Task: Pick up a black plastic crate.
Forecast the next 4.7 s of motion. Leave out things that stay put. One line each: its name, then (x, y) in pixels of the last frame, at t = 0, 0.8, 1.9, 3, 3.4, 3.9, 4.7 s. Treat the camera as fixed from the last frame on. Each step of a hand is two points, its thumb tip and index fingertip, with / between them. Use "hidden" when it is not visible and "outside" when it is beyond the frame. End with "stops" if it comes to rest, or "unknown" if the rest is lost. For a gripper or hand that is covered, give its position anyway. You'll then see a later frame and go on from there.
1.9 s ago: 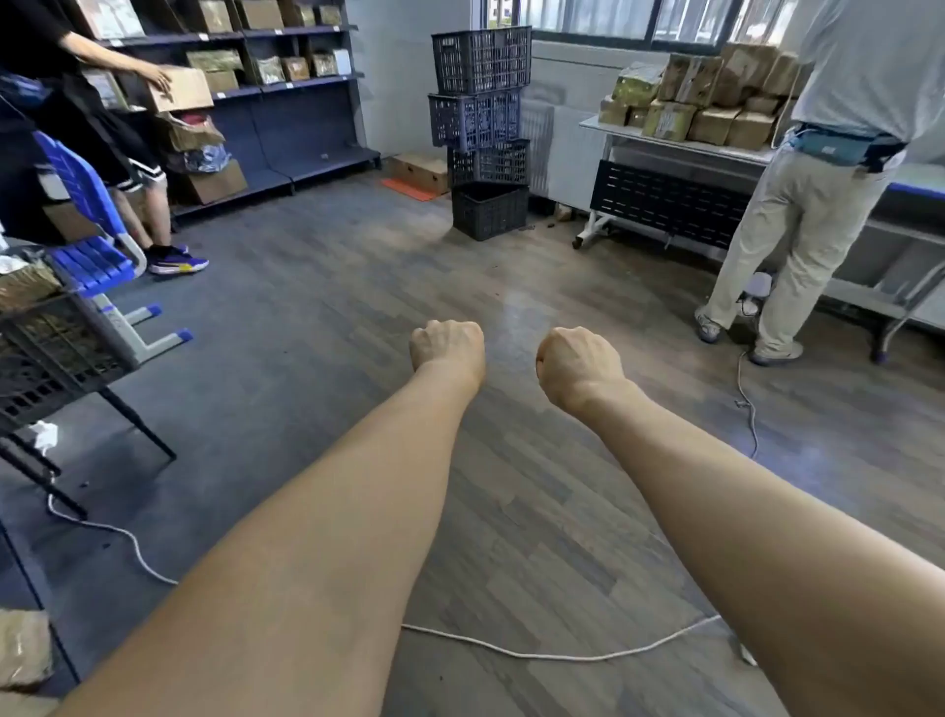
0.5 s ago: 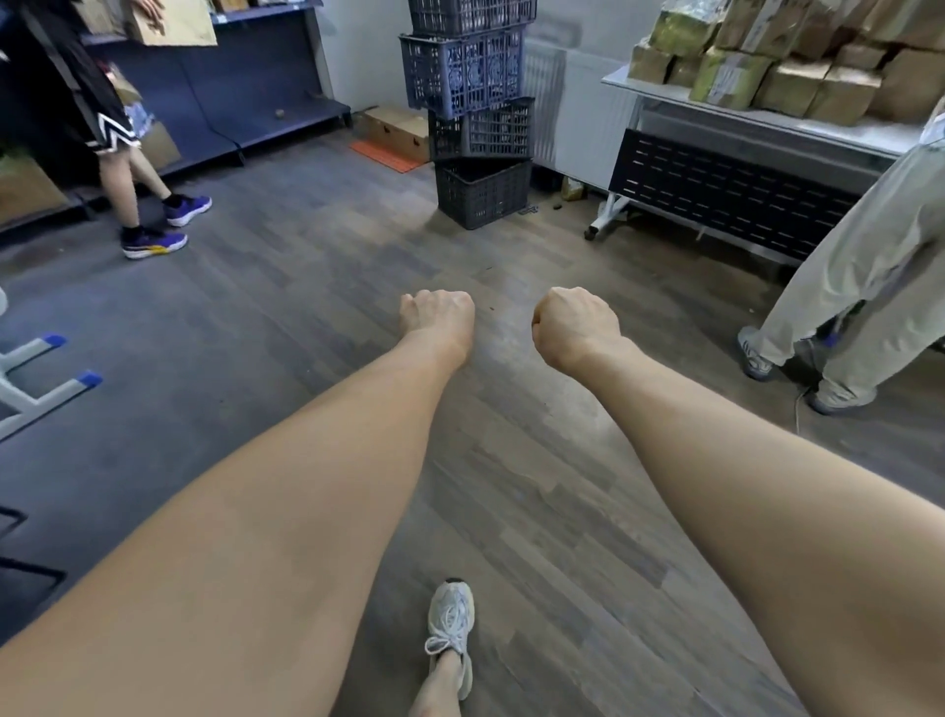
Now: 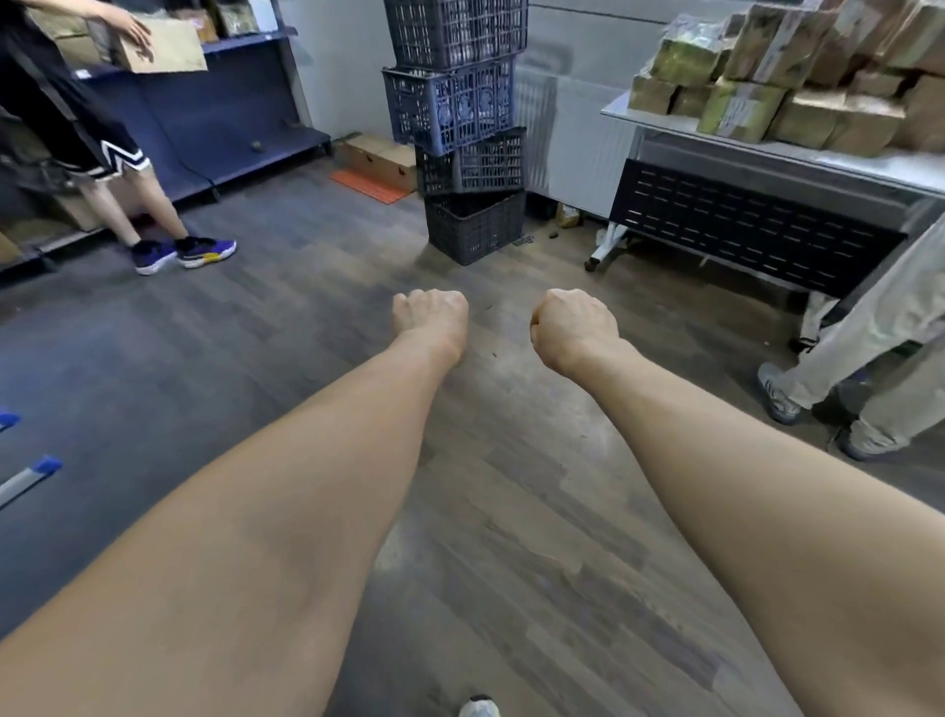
left hand: (434, 334)/(443, 314) (463, 172)/(469, 166) (460, 79)/(465, 76) (489, 23)/(489, 23) outside outside outside
right hand: (556, 322)/(539, 326) (535, 175)/(524, 181) (506, 83)/(501, 88) (515, 24)/(511, 30) (515, 2)/(510, 7) outside outside

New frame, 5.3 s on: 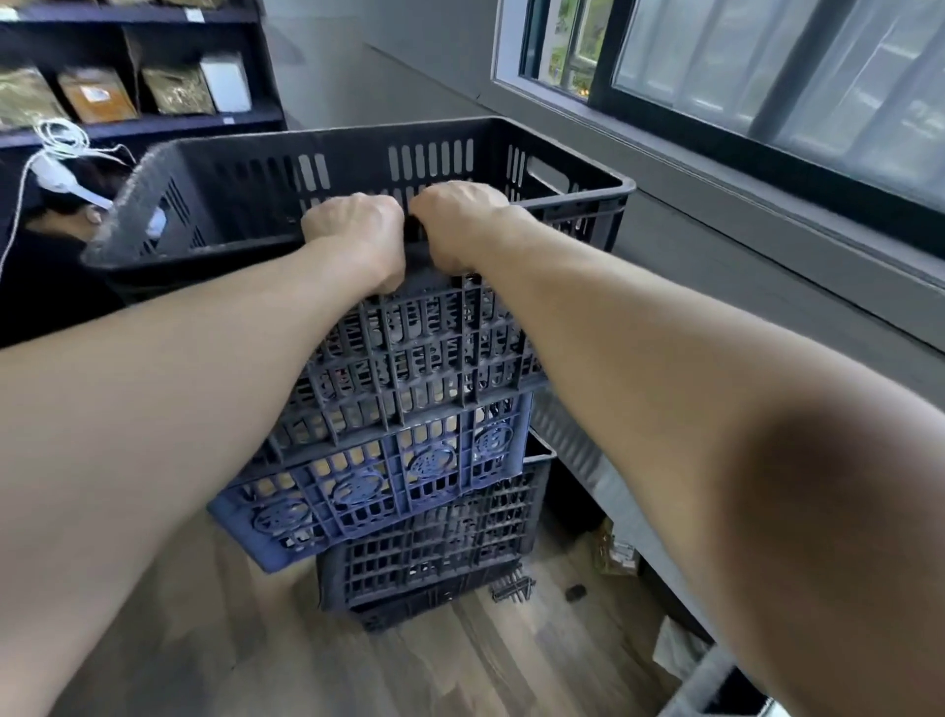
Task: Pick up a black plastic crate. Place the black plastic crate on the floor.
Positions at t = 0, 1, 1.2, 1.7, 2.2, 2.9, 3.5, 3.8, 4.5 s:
black plastic crate: (384, 284) (368, 278) (358, 269) (299, 469) outside hidden hidden hidden hidden
left hand: (372, 265)/(374, 235) (326, 262)/(350, 218) (287, 257)/(318, 219) outside/(41, 631) unknown
right hand: (438, 240)/(419, 217) (417, 243)/(402, 227) (399, 237)/(382, 223) (182, 698)/(169, 639) unknown

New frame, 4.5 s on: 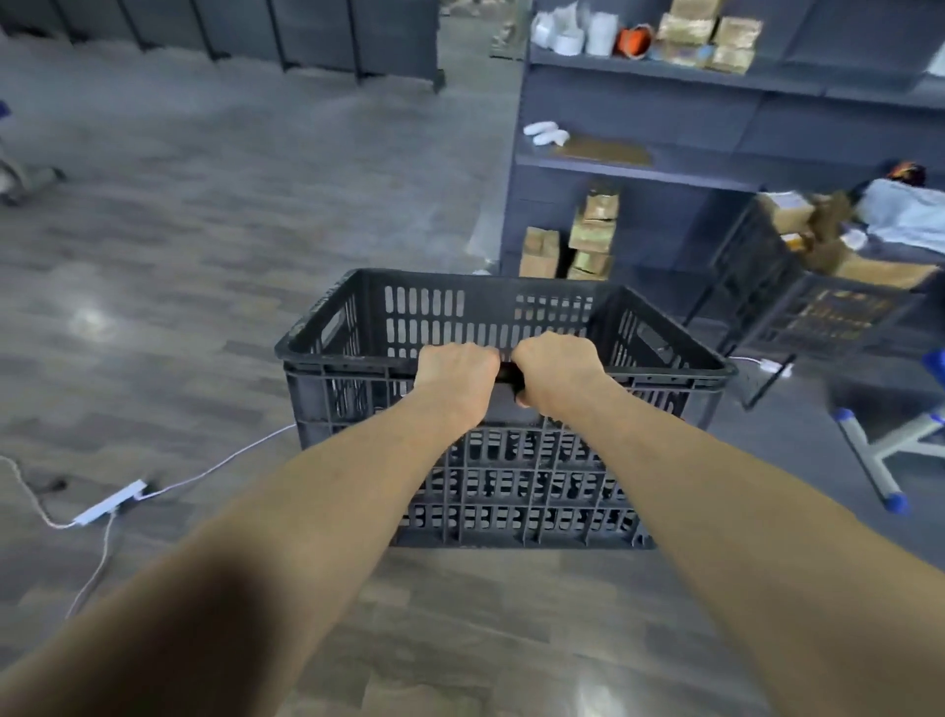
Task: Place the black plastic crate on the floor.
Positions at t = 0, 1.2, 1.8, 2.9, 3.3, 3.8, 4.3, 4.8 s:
black plastic crate: (502, 407) (354, 166) (352, 129) (366, 189) (374, 209) (376, 227) (376, 232) (375, 196)
left hand: (475, 382)/(488, 361) (342, 166)/(347, 158) (342, 139)/(347, 132) (362, 211)/(367, 202) (370, 230)/(374, 223) (372, 255)/(373, 252) (369, 262)/(372, 259) (371, 230)/(376, 228)
right hand: (527, 379)/(523, 368) (371, 170)/(370, 165) (365, 138)/(364, 136) (375, 205)/(375, 205) (382, 226)/(382, 226) (385, 253)/(384, 253) (387, 258)/(384, 259) (390, 229)/(388, 228)

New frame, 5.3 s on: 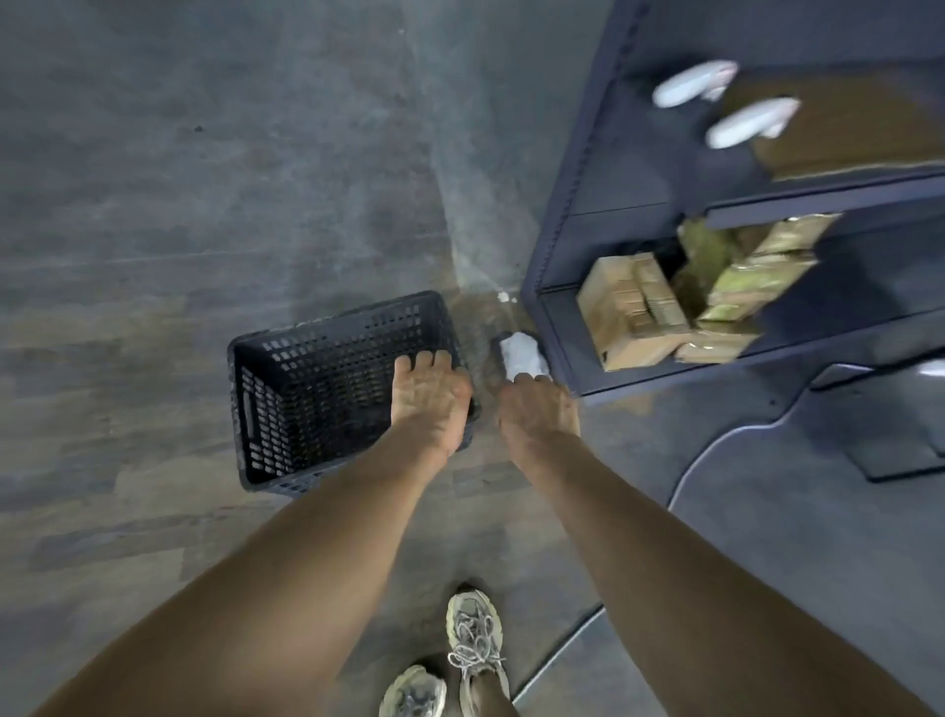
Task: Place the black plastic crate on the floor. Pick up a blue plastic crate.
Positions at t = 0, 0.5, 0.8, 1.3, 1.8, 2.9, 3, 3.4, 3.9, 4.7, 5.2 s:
left hand: (439, 408)/(451, 374) (859, 586)/(873, 557) outside unknown
right hand: (516, 398)/(506, 391) outside/(942, 617) outside unknown

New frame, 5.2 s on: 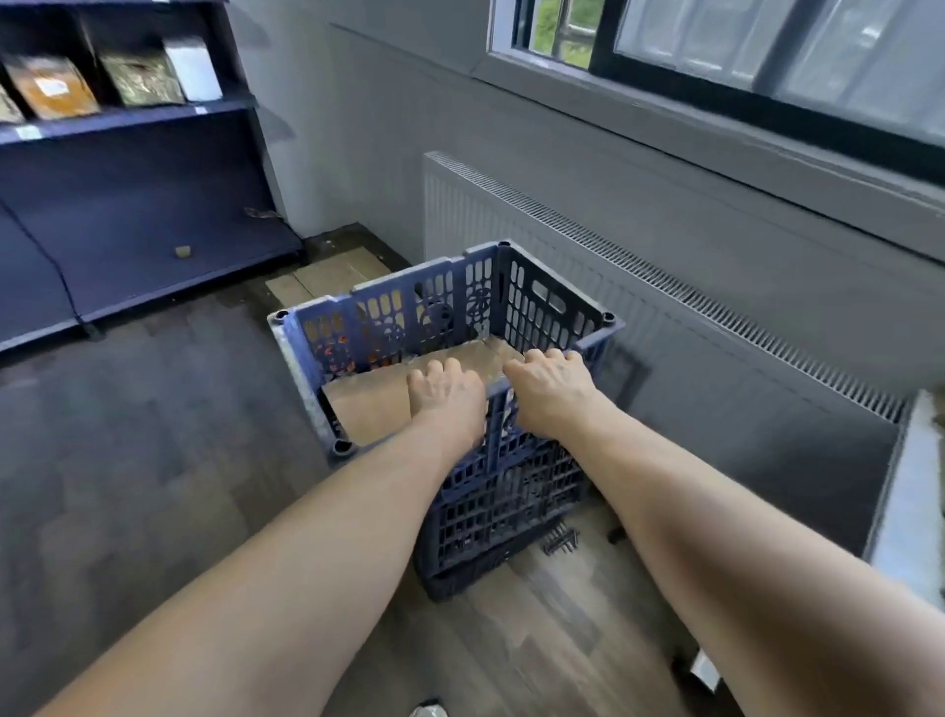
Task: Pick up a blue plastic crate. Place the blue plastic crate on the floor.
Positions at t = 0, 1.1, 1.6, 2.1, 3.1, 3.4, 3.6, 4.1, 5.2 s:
blue plastic crate with cardboard liner: (443, 362) (447, 369) (446, 369) (448, 374) (291, 454) (113, 643) outside hidden hidden
left hand: (465, 412)/(462, 378) (467, 416)/(459, 409) (451, 424)/(443, 419) (469, 413)/(444, 423) (310, 530)/(276, 562) outside outside unknown
right hand: (522, 398)/(513, 374) (507, 383)/(493, 385) (509, 383)/(497, 381) (509, 384)/(498, 386) (354, 470)/(342, 475) (174, 699)/(167, 703) outside unknown

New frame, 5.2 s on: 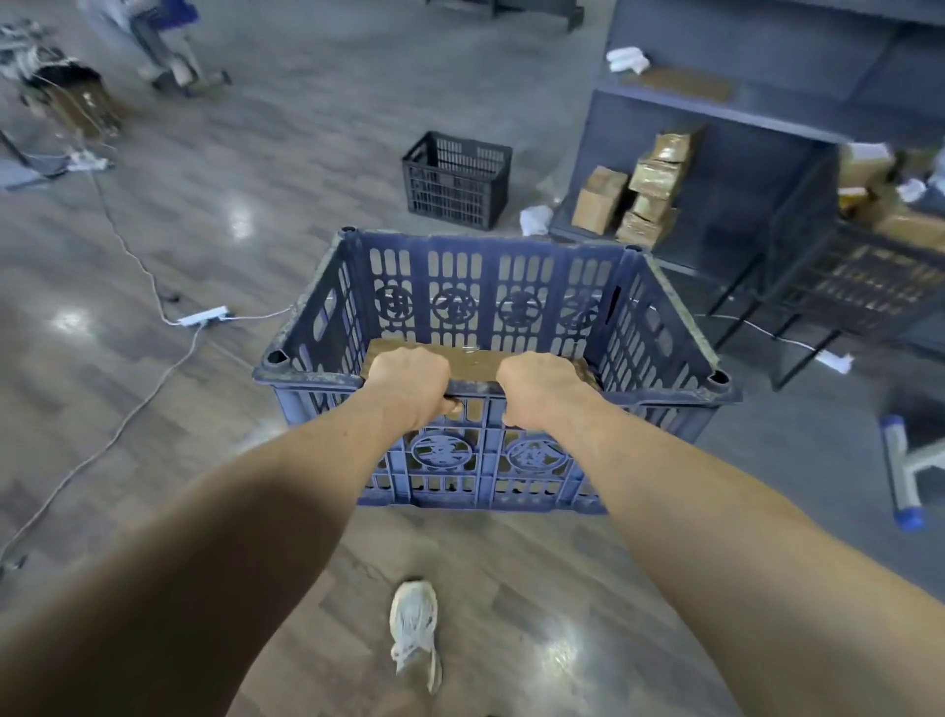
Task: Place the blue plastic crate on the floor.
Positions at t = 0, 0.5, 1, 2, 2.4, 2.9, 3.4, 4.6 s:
blue plastic crate with cardboard liner: (495, 370) (432, 223) (432, 130) (413, 48) (427, 52) (443, 62) (453, 79) (450, 96)
left hand: (461, 404)/(424, 392) (408, 240)/(385, 233) (413, 141)/(394, 136) (395, 53)/(388, 54) (413, 58)/(406, 58) (427, 68)/(424, 73) (436, 89)/(435, 92) (433, 110)/(431, 111)
right hand: (509, 403)/(510, 392) (447, 240)/(447, 237) (445, 142)/(443, 140) (417, 49)/(416, 52) (429, 57)/(430, 59) (445, 75)/(444, 78) (456, 93)/(452, 97) (451, 113)/(447, 117)

